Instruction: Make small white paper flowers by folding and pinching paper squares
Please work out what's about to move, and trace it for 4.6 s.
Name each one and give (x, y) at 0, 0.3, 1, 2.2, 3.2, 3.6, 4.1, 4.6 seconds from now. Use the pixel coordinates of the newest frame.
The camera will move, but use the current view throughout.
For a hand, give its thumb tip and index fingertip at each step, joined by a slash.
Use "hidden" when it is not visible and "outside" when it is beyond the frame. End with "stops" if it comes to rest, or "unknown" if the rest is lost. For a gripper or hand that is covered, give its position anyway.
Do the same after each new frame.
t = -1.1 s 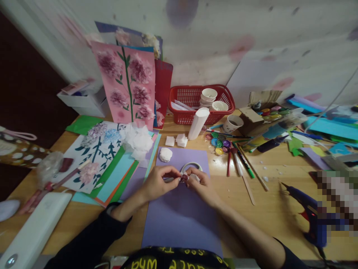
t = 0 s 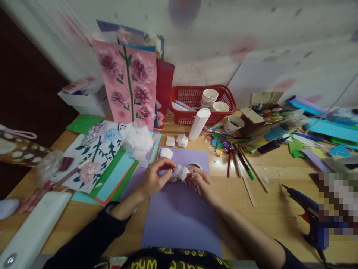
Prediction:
thin white tissue square: (182, 173) (182, 173) (180, 171) (183, 169) (183, 170) (181, 171) (181, 172) (130, 137)
left hand: (173, 170)/(176, 169) (164, 162)/(171, 166) (167, 160)/(169, 158) (179, 174)/(181, 174) (178, 176)/(182, 174) (177, 170)/(178, 168) (180, 170)/(176, 164) (137, 139)/(133, 131)
right hand: (188, 173)/(189, 181) (188, 173)/(189, 181) (186, 173)/(184, 180) (185, 174)/(183, 182) (185, 175)/(184, 181) (183, 177)/(182, 182) (184, 177)/(184, 182) (192, 168)/(183, 168)

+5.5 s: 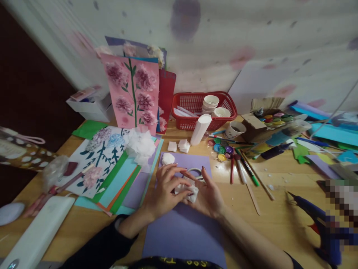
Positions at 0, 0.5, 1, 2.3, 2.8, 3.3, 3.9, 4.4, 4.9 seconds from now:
stack of white tissue squares: (192, 194) (190, 193) (190, 189) (198, 186) stops
left hand: (189, 189)/(189, 185) (189, 191)/(187, 191) (179, 179)/(177, 179) (178, 180)/(177, 164) (179, 183)/(181, 170) (178, 183)/(180, 167) (179, 182)/(184, 178) (180, 184)/(184, 178) (177, 182)/(182, 180)
right hand: (199, 165)/(183, 171) (198, 166)/(180, 171) (191, 177)/(181, 176) (186, 180)/(182, 183) stops

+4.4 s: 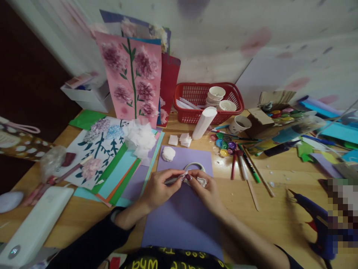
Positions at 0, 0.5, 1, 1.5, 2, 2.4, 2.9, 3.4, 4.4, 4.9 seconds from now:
thin white tissue square: (185, 176) (183, 175) (181, 172) (183, 171) (183, 172) (183, 172) (183, 173) (183, 173) (181, 166) (183, 173)
left hand: (181, 179)/(185, 173) (178, 176)/(183, 175) (170, 164)/(167, 160) (178, 179)/(187, 174) (180, 176)/(185, 176) (180, 177)/(186, 176) (179, 178)/(185, 177) (178, 178)/(184, 176) (173, 168)/(170, 168) (178, 175)/(183, 174)
right hand: (187, 175)/(184, 177) (187, 177)/(183, 178) (188, 179)/(188, 181) (187, 177)/(186, 180) (187, 176)/(185, 179) (187, 177)/(185, 178) (187, 175)/(186, 179) (187, 176)/(187, 180) (192, 171)/(194, 176) (188, 177)/(185, 176)

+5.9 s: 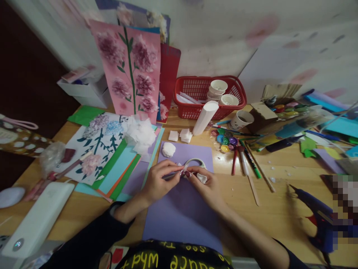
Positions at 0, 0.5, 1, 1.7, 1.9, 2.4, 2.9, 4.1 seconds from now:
thin white tissue square: (185, 170) (184, 169) (182, 170) (183, 171) (183, 171) (184, 171) (184, 172) (177, 172)
left hand: (179, 171)/(185, 168) (179, 171)/(186, 168) (179, 169)/(184, 169) (180, 171)/(183, 172) (180, 170)/(183, 172) (180, 172)/(185, 170) (180, 171)/(183, 170) (160, 150)/(157, 151)

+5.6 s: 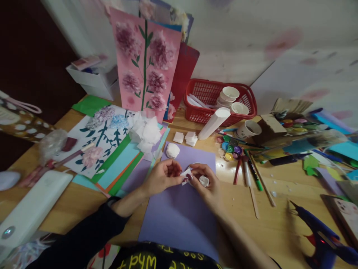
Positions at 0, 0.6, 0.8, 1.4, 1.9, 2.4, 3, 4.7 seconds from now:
stack of white tissue squares: (204, 181) (204, 187) (200, 188) (199, 184) (200, 184) (202, 182) (205, 179) (206, 186)
left hand: (187, 180)/(181, 173) (183, 181)/(177, 180) (183, 183)/(174, 185) (183, 183)/(184, 169) (181, 179)/(183, 161) (177, 172)/(179, 157) (172, 165)/(172, 153) unknown
right hand: (189, 175)/(190, 168) (191, 181)/(197, 190) (185, 183)/(187, 186) (187, 177)/(188, 184) (188, 177)/(186, 181) (190, 175)/(187, 178) (192, 171)/(190, 176) (209, 159)/(194, 163)

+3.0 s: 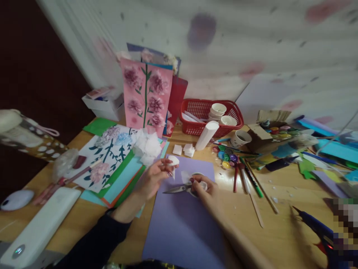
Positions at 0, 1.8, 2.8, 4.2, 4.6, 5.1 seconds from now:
stack of white tissue squares: (203, 186) (204, 193) (203, 187) stops
thin white tissue square: hidden hidden (182, 175) (188, 187) (189, 180) (189, 180)
right hand: (191, 179)/(190, 185) (205, 167)/(191, 172) (198, 175)/(194, 173) (189, 184)/(187, 189) (191, 181)/(189, 185) (190, 181)/(188, 186)

